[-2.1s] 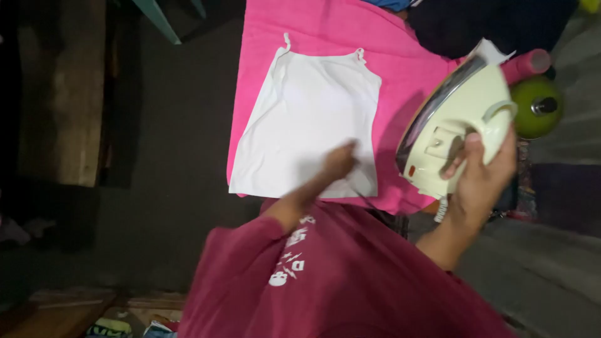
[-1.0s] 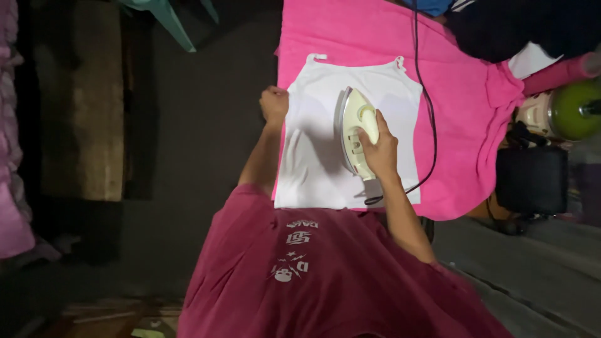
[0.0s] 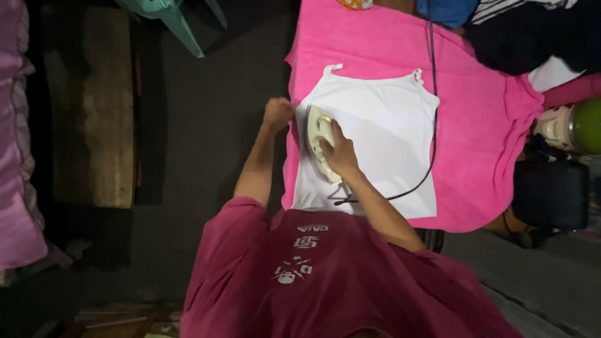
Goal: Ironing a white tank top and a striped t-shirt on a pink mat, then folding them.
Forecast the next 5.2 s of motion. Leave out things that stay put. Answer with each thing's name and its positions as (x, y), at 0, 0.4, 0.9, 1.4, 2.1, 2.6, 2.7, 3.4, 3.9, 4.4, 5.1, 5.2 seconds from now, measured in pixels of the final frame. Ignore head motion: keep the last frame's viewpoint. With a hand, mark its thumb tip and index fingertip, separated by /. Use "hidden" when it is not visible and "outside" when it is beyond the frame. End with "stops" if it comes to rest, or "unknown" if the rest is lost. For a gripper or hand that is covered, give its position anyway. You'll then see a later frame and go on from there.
cream electric iron: (321, 144) (319, 137) (318, 140) (318, 138) (328, 115) (332, 108) (334, 108) (333, 100) (336, 93) (366, 107) (400, 105) (403, 102)
white tank top: (368, 146) (365, 141) (368, 143) (368, 146) (367, 145) (373, 133) (373, 132) (373, 131) (374, 132) (368, 135) (358, 135) (357, 136)
left hand: (293, 110)/(295, 108) (295, 106)/(295, 106) (295, 107)/(294, 106) (292, 109)/(294, 107) (292, 106)/(294, 106) (327, 62)/(328, 49) (333, 59)/(331, 50) (324, 49)/(328, 48) (325, 49)/(325, 49) (324, 49)/(323, 50) (331, 52)/(322, 48) (330, 53)/(322, 48)
right hand: (320, 139)/(334, 119) (316, 131)/(331, 110) (315, 134)/(329, 113) (315, 131)/(329, 110) (330, 102)/(348, 90) (334, 98)/(352, 85) (336, 101)/(352, 85) (336, 88)/(354, 73) (338, 83)/(356, 69) (370, 96)/(387, 87) (408, 93)/(426, 86) (411, 89)/(428, 82)

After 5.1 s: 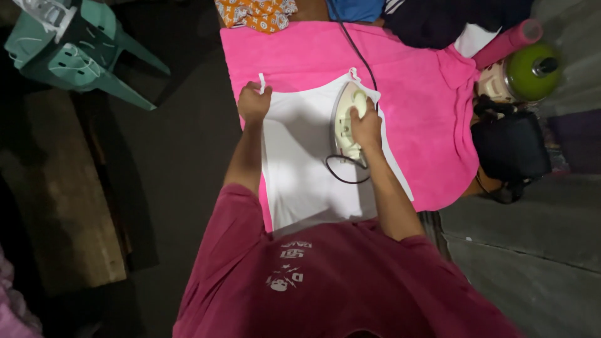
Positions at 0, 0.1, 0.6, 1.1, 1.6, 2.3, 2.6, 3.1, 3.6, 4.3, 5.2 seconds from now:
cream electric iron: (349, 119) (351, 116) (354, 113) (357, 109) (357, 113) (389, 145) (411, 161) (462, 161) outside (506, 77) (481, 108)
left hand: (269, 89)/(259, 87) (268, 90)/(259, 87) (265, 90)/(259, 89) (267, 93)/(260, 92) (265, 99)/(258, 92) (319, 153)/(325, 135) (332, 142)/(342, 129) (405, 153)/(412, 151) (455, 150)/(462, 155) (454, 151)/(447, 149) (447, 167)/(447, 151)
right hand: (352, 107)/(368, 95) (354, 103)/(368, 90) (357, 102)/(373, 88) (359, 99)/(378, 81) (360, 103)/(372, 78) (408, 159)/(417, 120) (427, 178)/(441, 140) (480, 177)/(495, 141) outside (513, 90)/(537, 66) (481, 127)/(486, 121)

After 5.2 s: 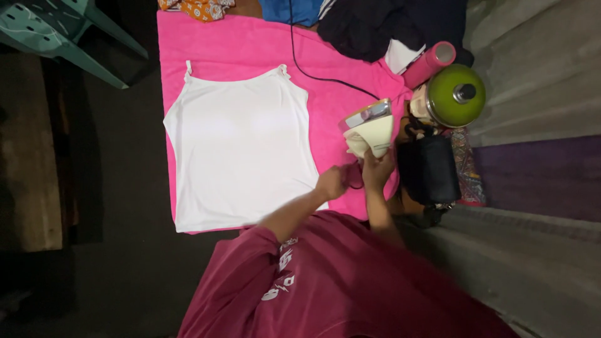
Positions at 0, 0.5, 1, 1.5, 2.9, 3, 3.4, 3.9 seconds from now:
cream electric iron: (370, 130) (372, 131) (371, 134) (377, 116) (383, 117) (382, 118) (382, 124) (383, 124)
left hand: (345, 182)/(349, 167) (343, 186)/(347, 165) (338, 189)/(344, 169) (333, 190)/(339, 171) (333, 203)/(339, 193) (335, 201)/(340, 191) stops
right hand: (368, 148)/(374, 142) (371, 147)/(401, 135) (369, 150)/(400, 142) (380, 135)/(389, 126) (376, 134)/(392, 127) (376, 136)/(398, 130) (376, 141)/(404, 131) (384, 140)/(409, 132)

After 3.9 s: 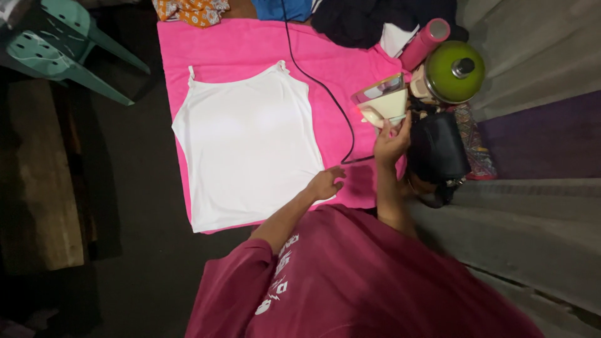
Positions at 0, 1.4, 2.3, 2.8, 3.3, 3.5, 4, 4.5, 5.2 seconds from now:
cream electric iron: (382, 102) (366, 108) (340, 107) stops
white tank top: (251, 150) (251, 150) (251, 150) (241, 164) (226, 157) (226, 157) (235, 138) (263, 105) (259, 130)
left hand: (342, 184)/(345, 176) (294, 189)/(298, 180) (261, 157)/(264, 153) (290, 186)/(296, 176) (307, 206)/(296, 200) (296, 191)/(294, 192) (301, 209)/(306, 198) (250, 194)/(248, 189) (219, 202)/(217, 198)
right hand: (385, 119)/(409, 108) (377, 125)/(399, 114) (349, 123)/(392, 126) (286, 98)/(293, 96) (270, 92)/(268, 83) (269, 87)/(265, 74) (274, 23)/outside (186, 29)/(178, 14) (306, 143)/(311, 135)

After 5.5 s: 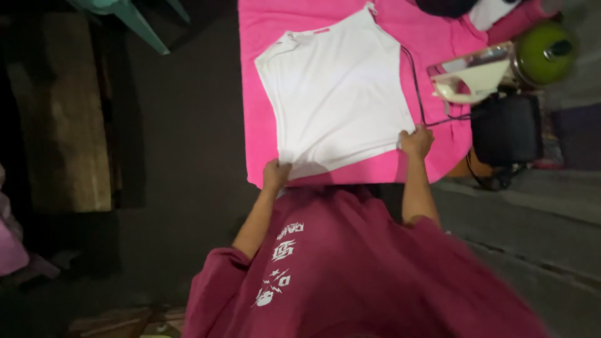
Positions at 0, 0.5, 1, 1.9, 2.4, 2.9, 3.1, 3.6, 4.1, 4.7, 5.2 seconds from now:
cream electric iron: (471, 76) (471, 76) (471, 76) (471, 76) (471, 76) (487, 70) (489, 70) (447, 89) (388, 106) (387, 93) (450, 82)
white tank top: (336, 99) (343, 106) (342, 108) (330, 107) (342, 102) (345, 110) (344, 116) (340, 118) (331, 106) stops
left hand: (290, 166)/(285, 167) (280, 166)/(274, 159) (280, 151)/(264, 146) (275, 32)/(270, 31) (278, 71)/(258, 60) (266, 73)/(258, 73) (262, 75)/(258, 77) (262, 84)/(253, 76) (264, 99)/(254, 87) (363, 151)/(360, 136) (297, 161)/(288, 152)
right hand: (403, 132)/(415, 127) (420, 139)/(425, 138) (418, 144)/(423, 146) (353, 80)/(355, 80) (461, 94)/(507, 84) (480, 90)/(498, 75) (481, 87)/(490, 77) (486, 69)/(468, 76) (416, 82)/(401, 101) (415, 88)/(396, 93) (495, 92)/(471, 90)

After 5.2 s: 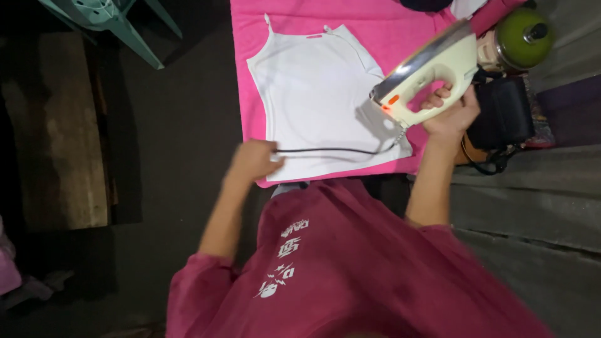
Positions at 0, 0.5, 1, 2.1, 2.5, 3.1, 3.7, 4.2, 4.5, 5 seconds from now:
cream electric iron: (426, 77) (370, 112) (338, 123) (338, 100) (339, 108) (339, 108) (338, 105) (337, 103) (336, 93) (355, 125)
white tank top: (323, 106) (323, 106) (323, 106) (323, 106) (316, 114) stops
left hand: (286, 161)/(277, 154) (281, 155)/(268, 143) (275, 143)/(255, 121) (271, 143)/(249, 123) (269, 140)/(247, 125) (266, 139)/(244, 128) (266, 106)/(254, 96) (271, 94)/(256, 79) stops
right hand: (469, 84)/(447, 84) (398, 91)/(384, 103) (344, 100)/(343, 114) (349, 74)/(356, 89) (365, 76)/(375, 68) (355, 49)/(358, 37) (343, 104)/(356, 78) (339, 96)/(349, 71) (337, 84)/(347, 59) (359, 118)/(375, 100)

